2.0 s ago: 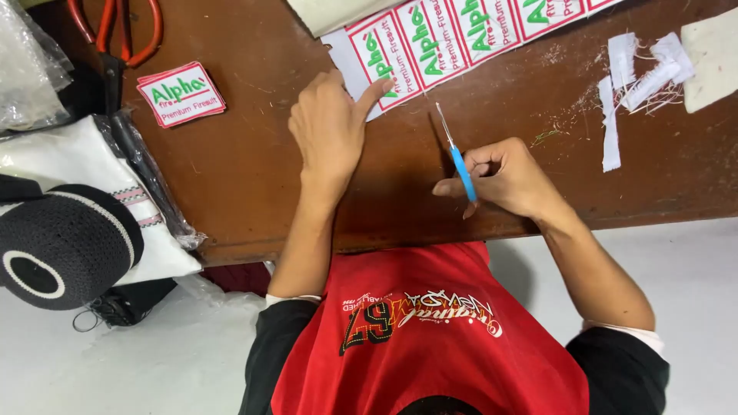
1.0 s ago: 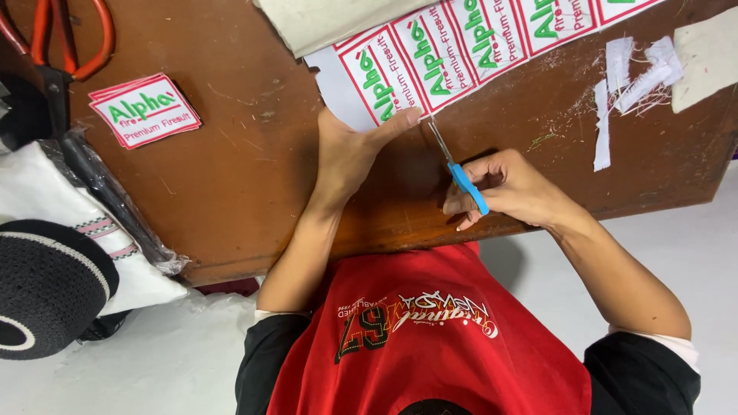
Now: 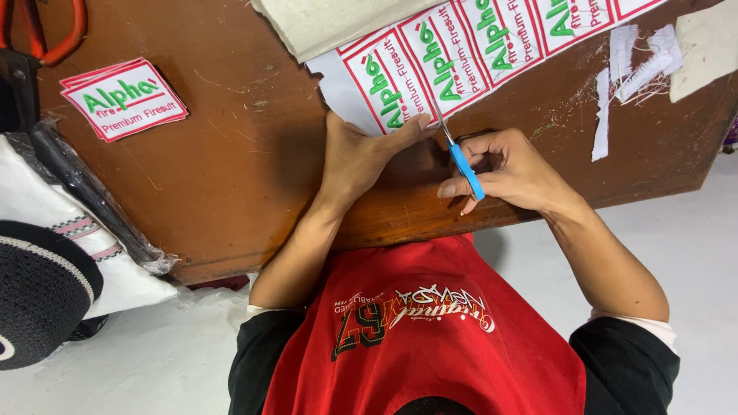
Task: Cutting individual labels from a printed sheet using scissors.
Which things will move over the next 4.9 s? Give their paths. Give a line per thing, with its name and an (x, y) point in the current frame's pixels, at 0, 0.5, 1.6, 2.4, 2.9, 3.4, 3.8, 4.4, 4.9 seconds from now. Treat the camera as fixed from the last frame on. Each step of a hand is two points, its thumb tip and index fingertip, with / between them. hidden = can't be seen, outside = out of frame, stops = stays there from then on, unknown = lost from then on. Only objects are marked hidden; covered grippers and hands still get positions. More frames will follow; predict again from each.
left hand: (447, 125)/(417, 92) (441, 122)/(414, 90) (433, 130)/(413, 93) (432, 127)/(422, 92) (434, 127)/(422, 95) (432, 127)/(420, 98) (436, 128)/(421, 96) (438, 139)/(424, 103) (439, 139)/(424, 102)

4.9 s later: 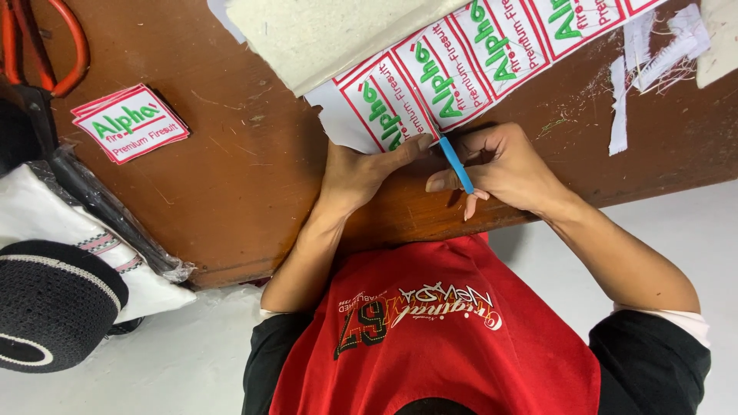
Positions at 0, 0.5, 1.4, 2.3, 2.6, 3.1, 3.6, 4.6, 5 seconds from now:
blue-handled small scissors: (447, 146) (446, 141) (443, 134) (445, 134) (442, 138) (443, 148) (482, 149) (448, 131) (439, 131)
large sheet of Alpha labels: (450, 28) (449, 26) (448, 25) (447, 25) (447, 26) (451, 26) (430, 32) (436, 17) (434, 23)
left hand: (434, 145)/(418, 107) (430, 141)/(420, 109) (434, 146)/(427, 116) (428, 147)/(423, 118) (410, 114)/(393, 102) (406, 128)/(393, 111) (391, 122)/(397, 120) (405, 110)/(401, 102) (417, 119)/(406, 112)
right hand: (429, 191)/(451, 188) (427, 187)/(449, 183) (422, 180)/(443, 175) (426, 179)/(451, 176) (422, 184)/(447, 183) (421, 194)/(449, 196) (470, 204)/(487, 201) (438, 175)/(465, 181) (425, 172)/(446, 176)

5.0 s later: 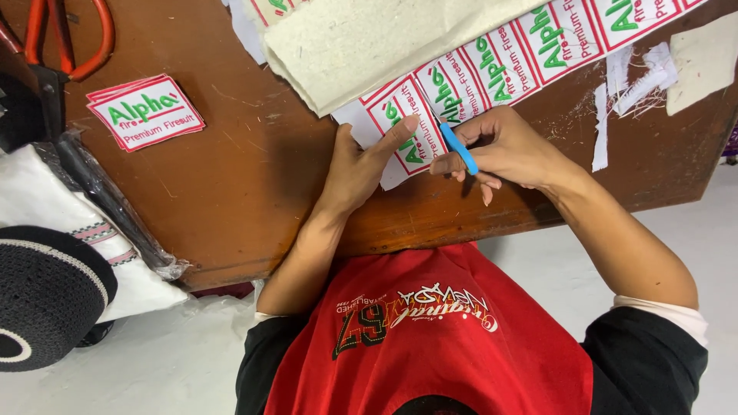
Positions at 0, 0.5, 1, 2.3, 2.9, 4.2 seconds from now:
left hand: (433, 118)/(418, 115) (429, 120)/(415, 117) (429, 122)/(418, 120) (421, 139)/(409, 126) (423, 134)/(410, 120) (428, 118)/(411, 95)

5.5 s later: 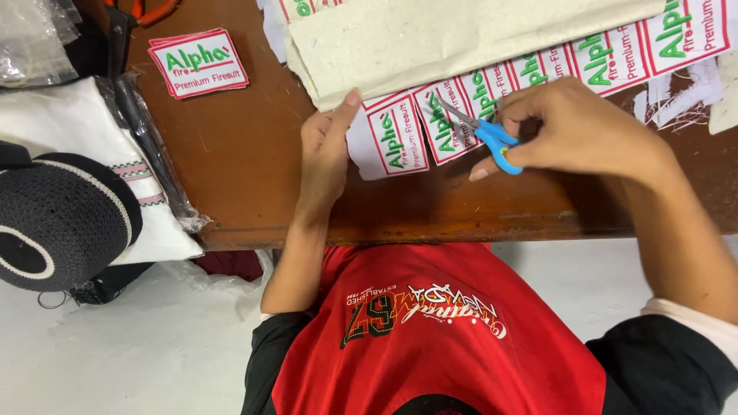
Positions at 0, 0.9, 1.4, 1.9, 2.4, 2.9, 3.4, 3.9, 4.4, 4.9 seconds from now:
blue-handled small scissors: (484, 131) (643, 67) (603, 100) (568, 129) (537, 155) (546, 162) (537, 167) (512, 164) (532, 123) (528, 118)
large sheet of Alpha labels: (473, 46) (431, 60) (440, 30) (432, 8) (421, 15) stops
left hand: (356, 96)/(350, 150) (410, 104)/(389, 76) (492, 97)/(495, 91) (559, 49)/(579, 12) (518, 92)/(537, 18) (494, 67)/(515, 65) (496, 82)/(518, 61) (508, 55)/(507, 65) (518, 56)/(515, 67) (516, 53)/(509, 68)
right hand: (479, 179)/(536, 153) (657, 32)/(670, 73) unknown

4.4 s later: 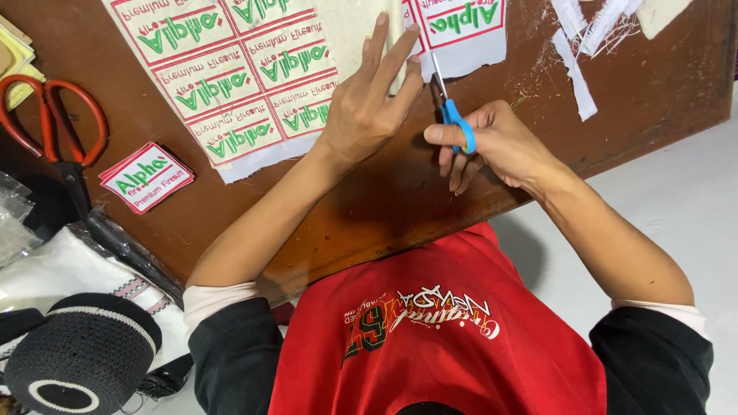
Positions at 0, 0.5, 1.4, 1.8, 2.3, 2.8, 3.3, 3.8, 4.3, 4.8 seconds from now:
blue-handled small scissors: (451, 111) (446, 107) (445, 96) (443, 90) (442, 83) (441, 79) (440, 71) (438, 65) (436, 58) (433, 54)
right hand: (425, 135)/(439, 164) (419, 131)/(442, 160) (417, 122)/(447, 152) (417, 115)/(445, 146) (412, 105)/(442, 140) (411, 101)/(445, 136) (413, 88)/(443, 130) (413, 82)/(445, 122) (410, 72)/(440, 117) (405, 71)/(439, 114)

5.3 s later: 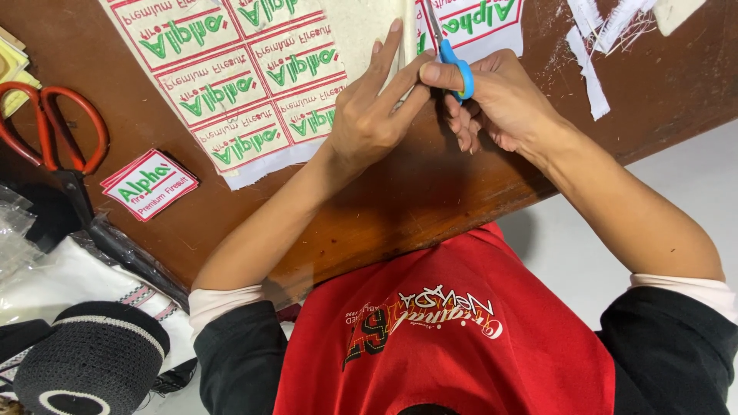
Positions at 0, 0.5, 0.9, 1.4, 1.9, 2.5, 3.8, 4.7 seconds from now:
blue-handled small scissors: (447, 52) (447, 51) (445, 47) (445, 49) (444, 46) (573, 10) (633, 35) outside
large sheet of Alpha labels: (308, 63) (308, 63) (308, 63) (308, 63) (308, 63) (308, 63) outside outside
single Alpha label with white margin: hidden hidden hidden hidden (480, 17) (480, 17) (550, 27) outside
left hand: (428, 70)/(431, 69) (423, 71)/(424, 83) (419, 74)/(418, 93) (425, 76)/(418, 92) (422, 78)/(420, 94) (435, 73)/(402, 39) outside outside
right hand: (417, 69)/(451, 115) (414, 68)/(449, 112) (411, 66)/(447, 108) (413, 74)/(451, 109) (410, 72)/(443, 109) (549, 37)/(579, 42) (564, 30)/(616, 33) outside

